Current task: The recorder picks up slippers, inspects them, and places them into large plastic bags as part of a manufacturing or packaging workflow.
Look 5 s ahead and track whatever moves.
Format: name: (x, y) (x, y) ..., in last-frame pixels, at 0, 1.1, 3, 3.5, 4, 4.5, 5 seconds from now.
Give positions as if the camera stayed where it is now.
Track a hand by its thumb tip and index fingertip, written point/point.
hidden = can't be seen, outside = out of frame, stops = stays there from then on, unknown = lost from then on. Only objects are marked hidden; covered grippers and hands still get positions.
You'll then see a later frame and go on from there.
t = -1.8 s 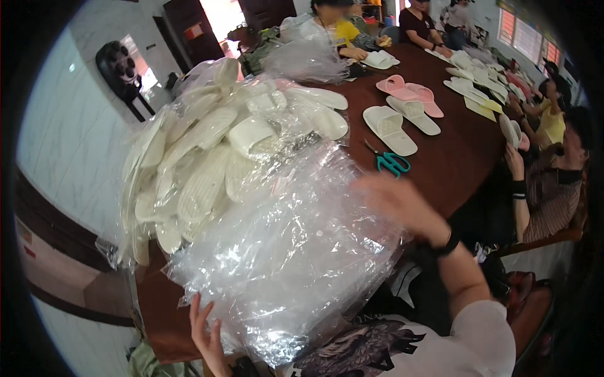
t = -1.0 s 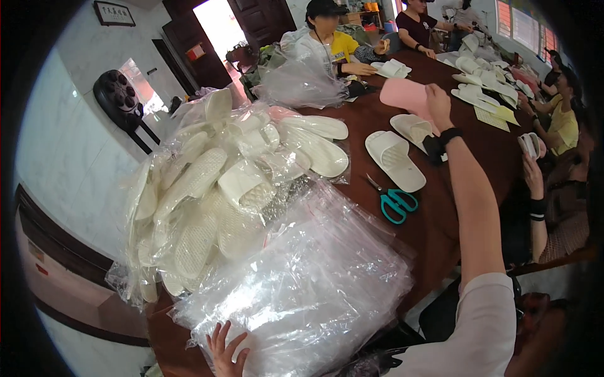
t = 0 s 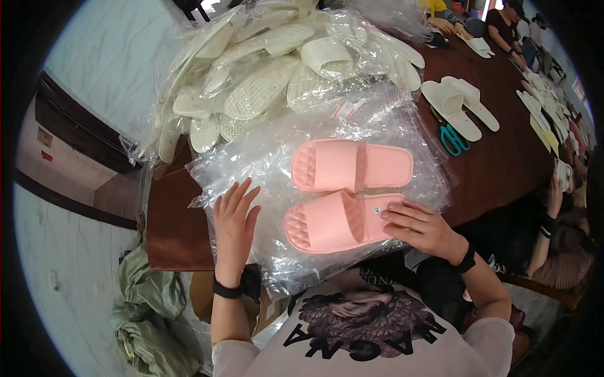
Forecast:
pair of pink slippers: (347, 195) (371, 186) (332, 191) (343, 191) (350, 192) (336, 197) (370, 156)
teal-handled scissors: (450, 136) (450, 136) (417, 189) (449, 145) stops
left hand: (259, 210)/(261, 190) (357, 224)/(365, 210) (364, 218)/(368, 212) (357, 228)/(360, 223) (177, 255)/(185, 254) (169, 309)/(163, 305) (272, 245)/(263, 221)
right hand: (403, 236)/(390, 228) (387, 205)/(383, 196) (418, 205)/(415, 171) (459, 149)/(458, 131) (386, 215)/(387, 187) (381, 198)/(376, 180) (447, 135)/(432, 126)

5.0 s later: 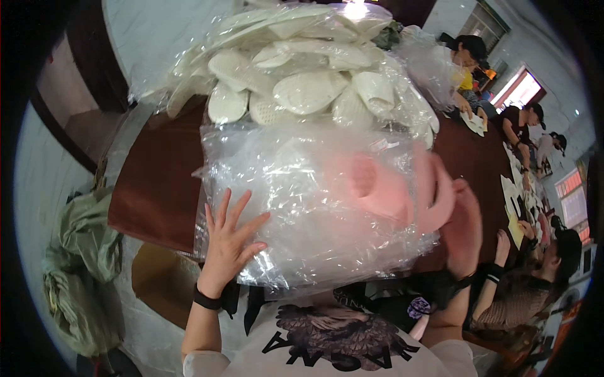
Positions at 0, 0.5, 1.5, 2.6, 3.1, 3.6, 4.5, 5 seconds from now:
pair of pink slippers: (406, 191) (501, 157) (512, 232) stops
pair of white slippers: (375, 96) (375, 96) (457, 95) (335, 214) (334, 214) (331, 216) (337, 216) (315, 207)
clear plastic slipper bag: (384, 102) (384, 102) (446, 85) (358, 223) (355, 225) (358, 233) (363, 233) (338, 232)
left hand: (270, 244)/(265, 216) (270, 245)/(266, 220) (271, 243)/(267, 219) (258, 237)/(258, 218) (302, 269)/(308, 239) (256, 246)/(264, 237) (257, 258)/(259, 229) (262, 237)/(257, 217)
right hand: (460, 195)/(451, 184) (521, 149)/(520, 144) (482, 64)/(480, 61) (411, 255)/(407, 253) (420, 216)/(423, 207) (432, 227)/(430, 221) (440, 161)/(434, 159) (402, 239)/(391, 232)

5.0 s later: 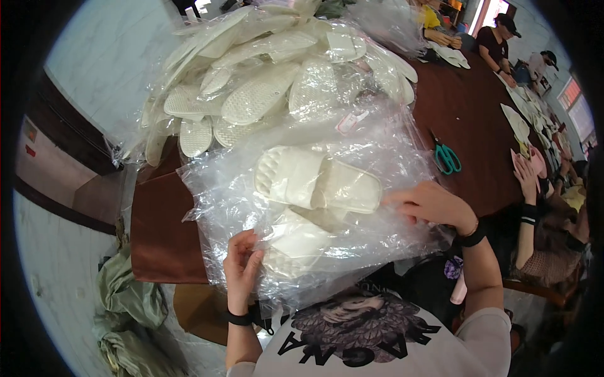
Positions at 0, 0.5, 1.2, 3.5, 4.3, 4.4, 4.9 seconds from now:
pair of white slippers: (307, 205) (308, 207) (311, 208) (427, 156) (468, 108) stops
clear plastic slipper bag: (340, 221) (343, 213) (339, 228) (334, 191) hidden hidden hidden
left hand: (264, 250)/(253, 232) (263, 254)/(258, 241) (265, 254)/(262, 239) (264, 238)/(239, 207) (258, 240)/(232, 210) (259, 239)/(232, 210) (253, 239)/(230, 210)
right hand: (403, 212)/(391, 207) (397, 179)/(396, 171) (354, 201)/(345, 179) (465, 169)/(466, 168) (458, 152)/(454, 155) stops

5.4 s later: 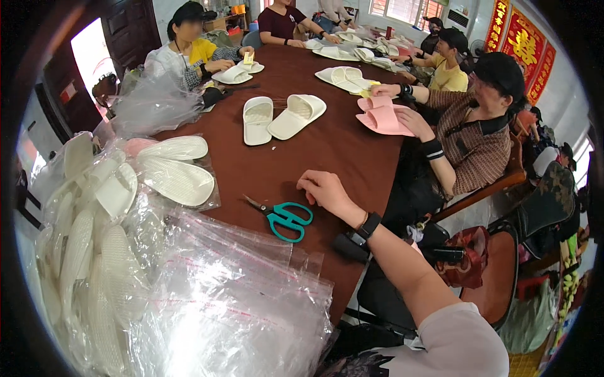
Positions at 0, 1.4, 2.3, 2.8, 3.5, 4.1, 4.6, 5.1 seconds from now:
stack of clear plastic bags: (236, 302) (236, 302) (233, 338) (222, 347) (233, 330) (230, 339) (226, 347) (228, 352)
right hand: (302, 182)/(301, 188) (274, 258)/(258, 236) (259, 287)/(245, 262) (255, 329)/(207, 308) (254, 318)/(216, 296) (231, 347)/(176, 331) (253, 335)/(213, 316) (252, 334)/(212, 316)

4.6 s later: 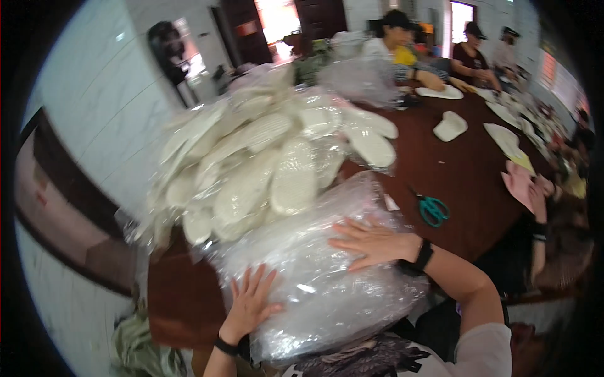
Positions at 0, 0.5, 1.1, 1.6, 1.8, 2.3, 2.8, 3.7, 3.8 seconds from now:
pair of white slippers: (243, 143) (243, 143) (243, 143) (242, 164) (270, 195) (348, 267) (355, 260) (362, 266) (361, 268)
clear plastic slipper bag: (237, 148) (237, 148) (237, 148) (232, 159) (257, 184) (314, 280) (330, 275) (326, 293) (326, 293)
left hand: (280, 308)/(269, 276) (246, 222)/(262, 190) (260, 210)/(280, 185) (191, 135)/(207, 135) (186, 169)/(206, 154) (255, 282)/(245, 254) (238, 286)/(250, 285) (259, 304)/(248, 281) (260, 303)/(249, 281)

